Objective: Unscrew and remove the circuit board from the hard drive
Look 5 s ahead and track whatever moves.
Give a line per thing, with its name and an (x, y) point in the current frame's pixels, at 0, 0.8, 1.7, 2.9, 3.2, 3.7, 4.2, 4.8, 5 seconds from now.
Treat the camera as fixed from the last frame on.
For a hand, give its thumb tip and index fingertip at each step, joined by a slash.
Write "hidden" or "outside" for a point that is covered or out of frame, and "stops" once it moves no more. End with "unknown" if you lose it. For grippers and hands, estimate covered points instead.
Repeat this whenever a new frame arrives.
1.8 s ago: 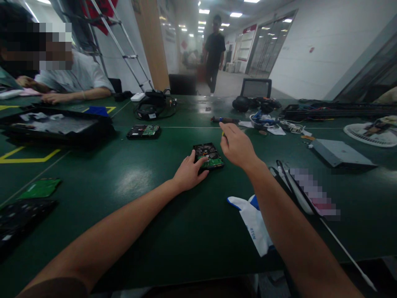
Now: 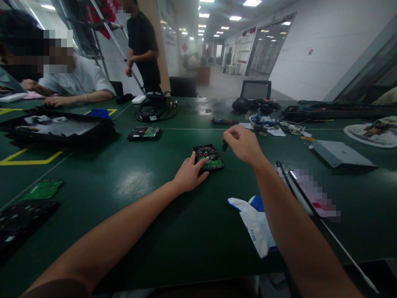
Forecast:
right hand: (225, 132)/(225, 136) (227, 135)/(226, 129) (227, 137)/(225, 131) (228, 137)/(226, 130) (229, 137)/(223, 131) stops

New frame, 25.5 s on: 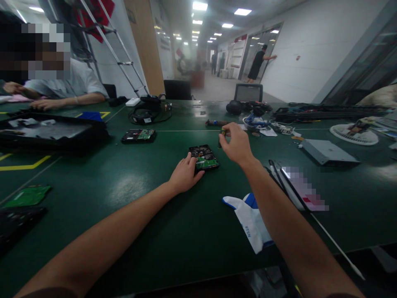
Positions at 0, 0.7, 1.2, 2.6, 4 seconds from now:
black hard drive with green circuit board: (204, 158) (204, 158) (204, 158) (203, 165) (204, 169)
yellow and black screwdriver: (221, 141) (220, 141) (220, 141) (218, 141) (203, 138)
left hand: (203, 171)/(197, 160) (203, 171)/(197, 160) (203, 171)/(197, 160) (201, 169)/(189, 156) (199, 151)/(197, 141)
right hand: (222, 135)/(221, 129) (221, 134)/(221, 130) (221, 136)/(220, 129) (214, 137)/(213, 132) (203, 132)/(203, 124)

